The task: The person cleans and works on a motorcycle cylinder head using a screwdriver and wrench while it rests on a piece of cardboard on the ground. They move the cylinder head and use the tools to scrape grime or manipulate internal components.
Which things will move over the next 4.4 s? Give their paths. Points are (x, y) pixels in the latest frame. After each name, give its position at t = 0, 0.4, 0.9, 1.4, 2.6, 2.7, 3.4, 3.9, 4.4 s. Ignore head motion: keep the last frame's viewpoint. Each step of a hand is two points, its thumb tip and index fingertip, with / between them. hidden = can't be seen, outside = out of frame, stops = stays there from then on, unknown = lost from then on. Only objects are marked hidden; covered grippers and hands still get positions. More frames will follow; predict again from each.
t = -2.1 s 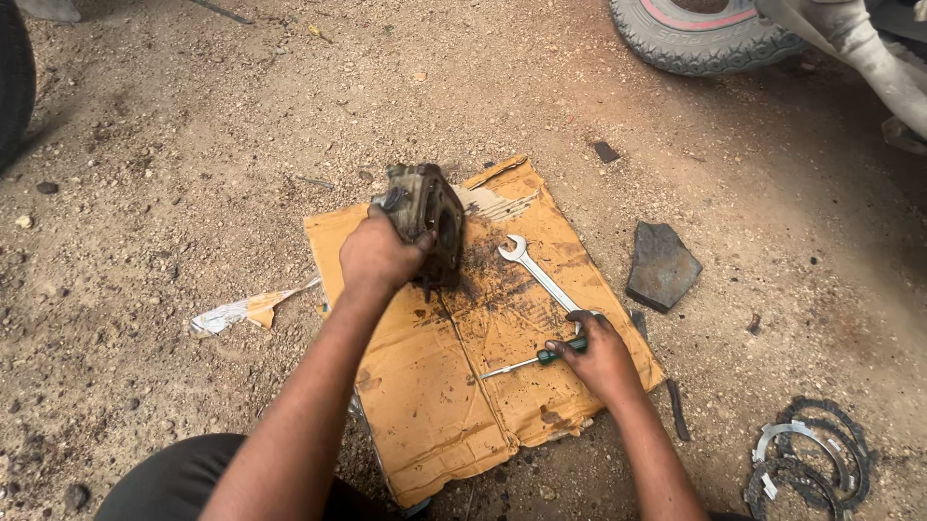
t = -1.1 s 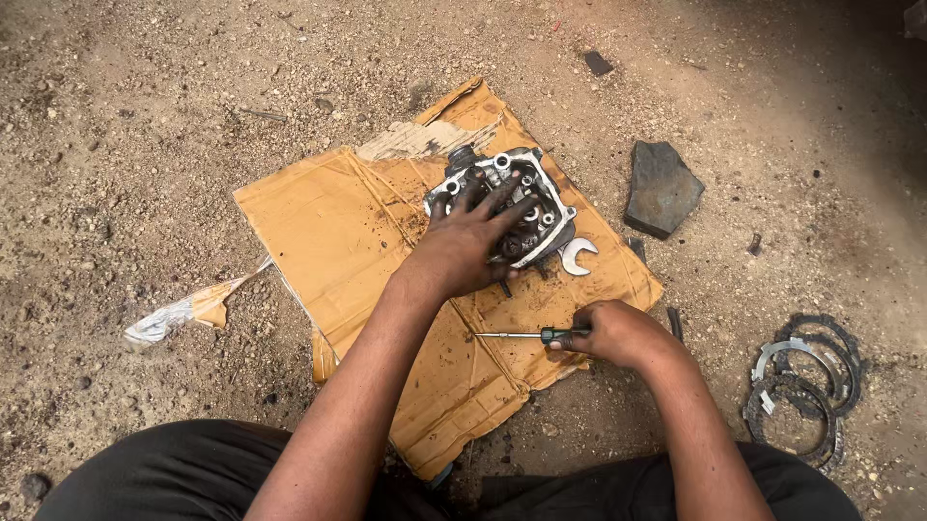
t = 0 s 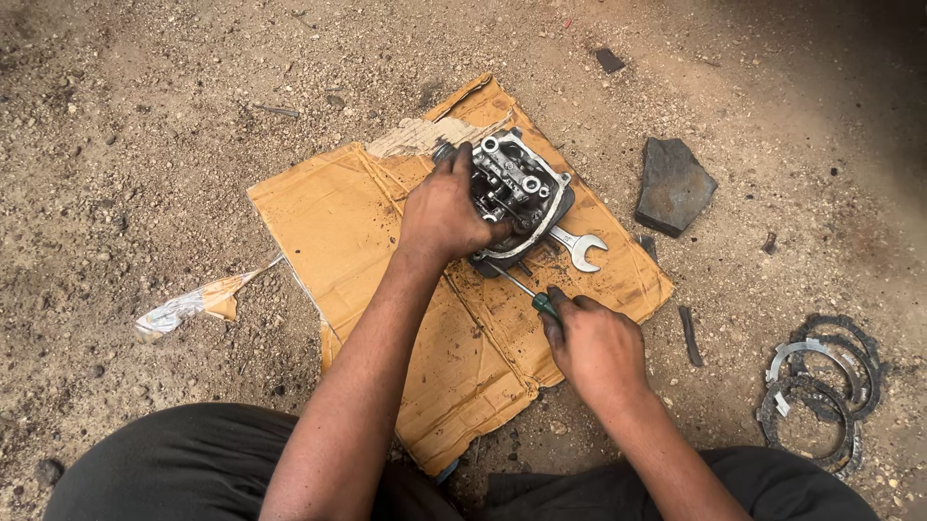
metal cylinder head: (505, 200) (467, 186) (466, 192) (464, 189) (464, 188) (461, 179) (444, 176) (453, 186) (465, 183)
green-handled screwdriver: (537, 300) (535, 285) (537, 282) (529, 275) (523, 275) (523, 267) (518, 231) (518, 193) (581, 259)
left hand: (506, 232)/(459, 144) (507, 195)/(431, 140) (521, 207)/(446, 148) (507, 212)/(443, 147) (505, 212)/(441, 140) (494, 210)/(438, 135) (454, 198)/(406, 113) (448, 217)/(434, 132) (493, 234)/(456, 134)
right hand: (551, 323)/(559, 306) (551, 321)/(540, 286) (561, 319)/(553, 301) (556, 317)/(538, 276) (555, 321)/(530, 275) (555, 313)/(529, 267) (549, 263)/(533, 231) (538, 223)/(534, 210) (591, 294)/(589, 273)

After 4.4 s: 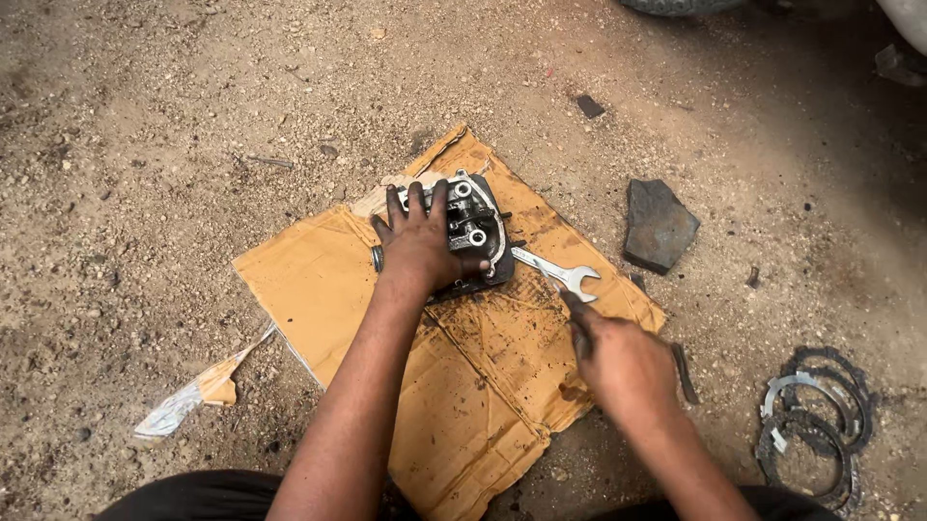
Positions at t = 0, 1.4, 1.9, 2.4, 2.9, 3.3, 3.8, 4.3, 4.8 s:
metal cylinder head: (455, 232) (462, 245) stops
green-handled screwdriver: (571, 301) (533, 330) (529, 326) (514, 330) (505, 320) (515, 334) (516, 334) (529, 322) (556, 347)
left hand: (484, 280)/(444, 186) (471, 286)/(456, 192) (475, 287)/(466, 190) (494, 280)/(452, 191) stops
right hand: (583, 336)/(580, 315) (532, 342)/(534, 326) (543, 366)/(533, 327) (510, 344)/(521, 324) (504, 343)/(513, 315) (517, 358)/(526, 325) (522, 378)/(523, 334) (543, 386)/(542, 334) (554, 357)/(574, 339)

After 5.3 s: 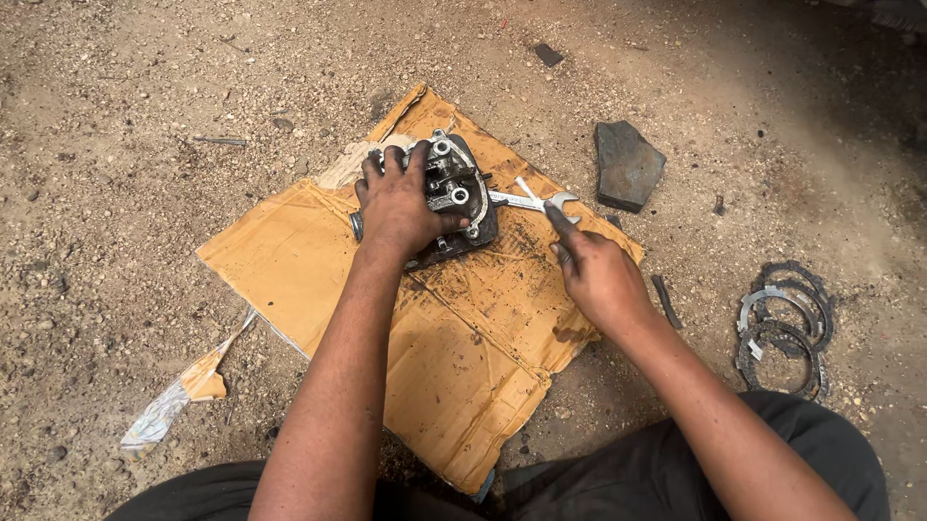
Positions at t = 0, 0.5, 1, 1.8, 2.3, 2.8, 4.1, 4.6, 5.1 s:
green-handled screwdriver: (547, 211) (507, 258) (492, 308) stops
silver open-ended wrench: (516, 201) (516, 201) (525, 203) (515, 235) (597, 260) (579, 247) (582, 253) (548, 254) (614, 205)
right hand: (563, 255)/(555, 223) (525, 302)/(507, 249) (583, 237)/(573, 197) (523, 271)/(542, 246) (632, 303)/(632, 295) (572, 298)/(589, 252) (562, 306)/(584, 263) (553, 290)/(555, 269) (590, 243)/(583, 241)

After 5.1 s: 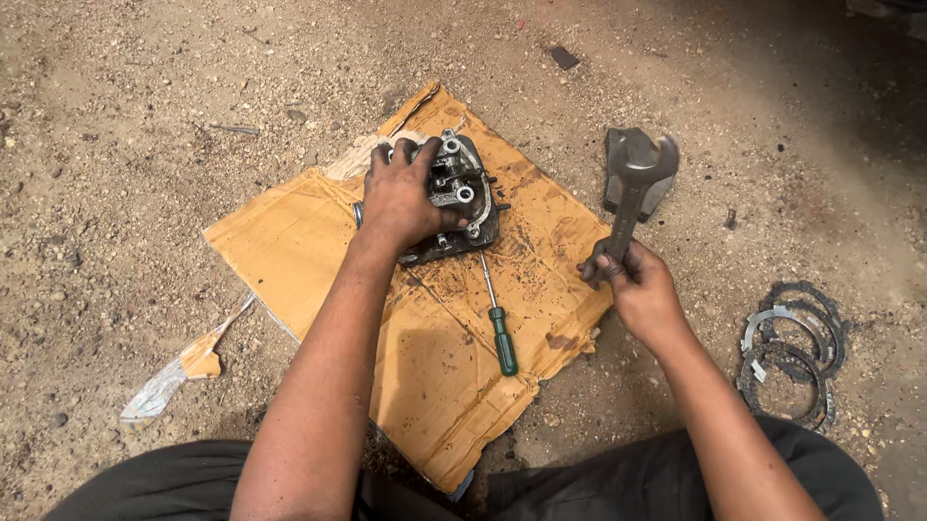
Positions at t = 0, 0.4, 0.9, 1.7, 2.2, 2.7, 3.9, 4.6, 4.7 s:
silver open-ended wrench: (626, 214) (586, 192) (576, 200) (551, 235) (558, 222) (566, 221) (586, 190) (603, 181) (559, 258)
right hand: (599, 251)/(593, 249) (575, 226)/(583, 245) (576, 230)/(577, 233) (564, 240)/(571, 237) (553, 236)/(559, 247) (565, 235)/(567, 242) (561, 198)/(562, 226) (572, 202)/(578, 208) (562, 254)/(565, 248)

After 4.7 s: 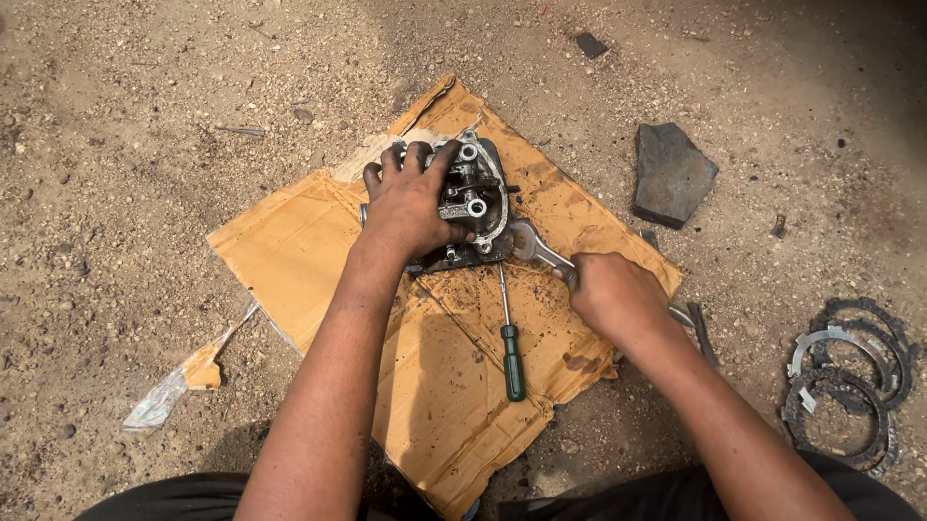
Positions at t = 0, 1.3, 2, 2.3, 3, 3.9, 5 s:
green-handled screwdriver: (510, 331) (510, 331) (510, 331) (510, 331) (553, 358) (550, 284) (553, 289)
silver open-ended wrench: (579, 274) (606, 276) (603, 250) (648, 226) (696, 292) (700, 248) (722, 416)
left hand: (466, 245)/(450, 138) (472, 246)/(457, 143) (476, 244)/(461, 139) (471, 241)/(459, 133) (536, 403)/(557, 375) (548, 323)/(544, 285) (549, 300)/(542, 249)
right hand: (583, 269)/(587, 262) (603, 270)/(563, 253) (608, 262)/(555, 243) (644, 251)/(629, 212) (688, 282)/(679, 269) (687, 259)/(685, 234) (724, 441)/(765, 414)

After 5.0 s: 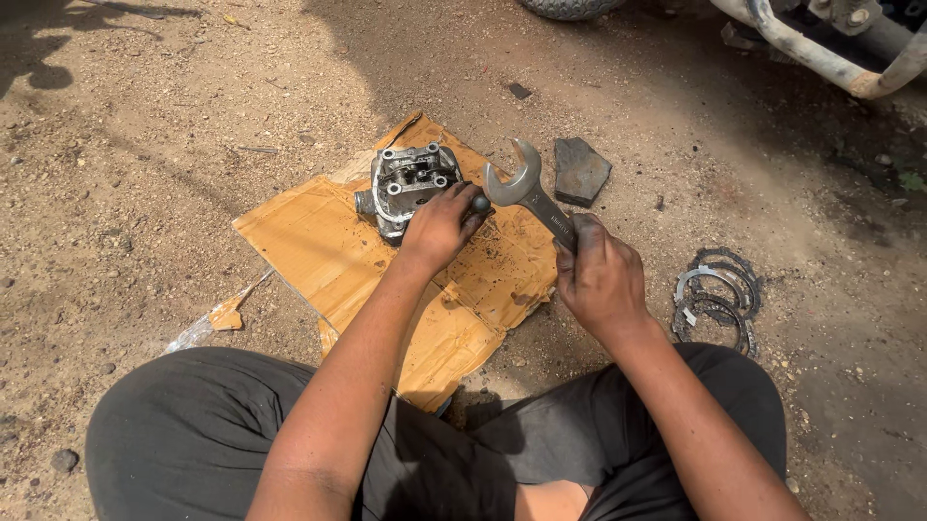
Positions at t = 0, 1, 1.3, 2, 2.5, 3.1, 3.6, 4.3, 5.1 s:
green-handled screwdriver: (478, 204) (475, 210) (466, 217) (436, 211) (447, 215) (466, 214) (459, 220) (429, 185) (486, 171)
silver open-ended wrench: (558, 224) (532, 257) (547, 222) (621, 224) (606, 219) (517, 233) (505, 233) (555, 250) (497, 217)
left hand: (478, 216)/(472, 184) (466, 219)/(469, 196) (457, 223)/(468, 199) (441, 226)/(442, 193) (441, 231)/(452, 193) (459, 222)/(470, 193) (459, 222)/(465, 196) (453, 185)/(447, 168) (488, 186)/(481, 162)
right hand: (563, 242)/(577, 216) (523, 256)/(537, 249) (539, 243)/(556, 237) (603, 221)/(598, 242) (585, 224)/(584, 244) (507, 241)/(514, 252) (501, 246)/(501, 265) (563, 216)/(575, 190) (489, 191)/(487, 162)

